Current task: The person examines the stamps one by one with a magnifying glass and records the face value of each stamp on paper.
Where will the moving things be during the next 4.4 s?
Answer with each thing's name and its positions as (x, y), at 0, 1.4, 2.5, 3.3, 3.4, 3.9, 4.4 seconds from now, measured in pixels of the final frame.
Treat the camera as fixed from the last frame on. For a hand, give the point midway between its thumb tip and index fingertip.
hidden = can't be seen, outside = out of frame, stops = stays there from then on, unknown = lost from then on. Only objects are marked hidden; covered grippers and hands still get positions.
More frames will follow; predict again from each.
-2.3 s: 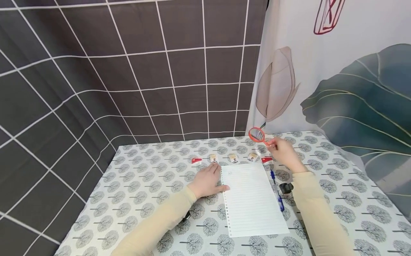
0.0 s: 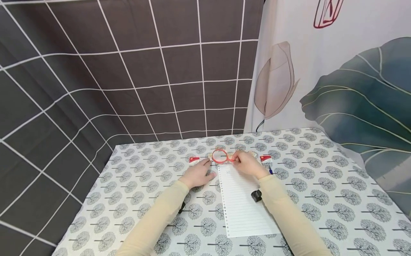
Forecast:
red magnifying glass: (223, 157) (220, 162) (236, 149) (266, 139) (269, 139) (285, 141) (288, 147)
right hand: (236, 162) (233, 166) (249, 155) (278, 148) (281, 149) (297, 151) (302, 156)

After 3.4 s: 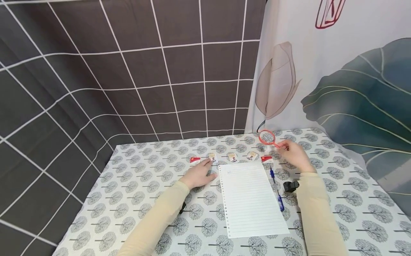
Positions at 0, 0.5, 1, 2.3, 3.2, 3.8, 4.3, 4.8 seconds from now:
red magnifying glass: (270, 139) (286, 142) (289, 147) (290, 153) stops
right hand: (282, 149) (298, 151) (303, 157) (302, 163) (306, 156) (306, 139) (299, 134) (280, 148)

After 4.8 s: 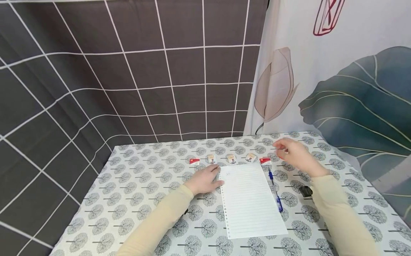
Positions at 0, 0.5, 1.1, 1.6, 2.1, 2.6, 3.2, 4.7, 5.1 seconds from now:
blue ballpoint pen: (275, 191) (275, 191) (275, 192) (270, 191) (263, 186) (258, 182) (255, 179) (255, 152) (258, 161)
left hand: (225, 176) (225, 179) (225, 184) unknown
right hand: (279, 149) (276, 175) (273, 181) (273, 182) (272, 181) (273, 180) (274, 180) (253, 167) (247, 169)

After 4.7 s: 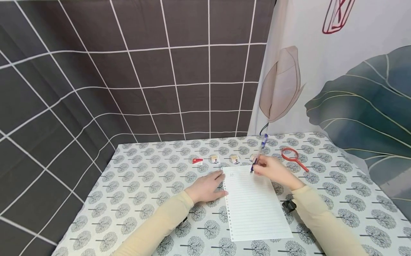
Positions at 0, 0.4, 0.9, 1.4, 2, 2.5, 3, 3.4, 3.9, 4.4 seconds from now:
blue ballpoint pen: (259, 153) (262, 162) (254, 162) stops
right hand: (257, 168) (251, 170) (245, 170) (243, 171) (244, 172) (245, 171) stops

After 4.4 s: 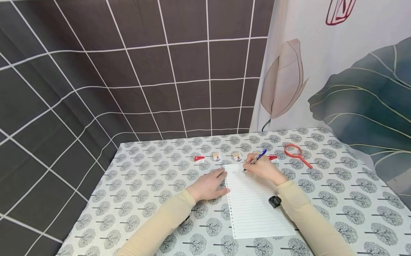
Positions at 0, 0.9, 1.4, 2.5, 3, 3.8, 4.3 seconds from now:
blue ballpoint pen: (256, 159) (261, 155) (263, 156) (281, 166) (289, 172) (292, 185) (292, 187)
right hand: (249, 168) (252, 161) (252, 156) (271, 161) (280, 166) (286, 178) (287, 179)

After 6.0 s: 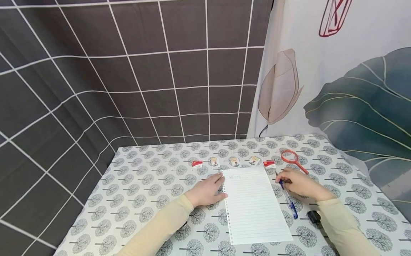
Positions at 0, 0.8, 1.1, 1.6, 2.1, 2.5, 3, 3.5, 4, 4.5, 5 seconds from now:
red magnifying glass: (293, 160) (293, 160) (293, 160) (293, 160) (293, 160) (294, 160) (293, 159) (293, 158) (293, 159) (293, 155) (279, 149)
right hand: (283, 186) (290, 166) (295, 161) (301, 158) (309, 163) (308, 166) (303, 169) (304, 168) (304, 169) (304, 165) (291, 159)

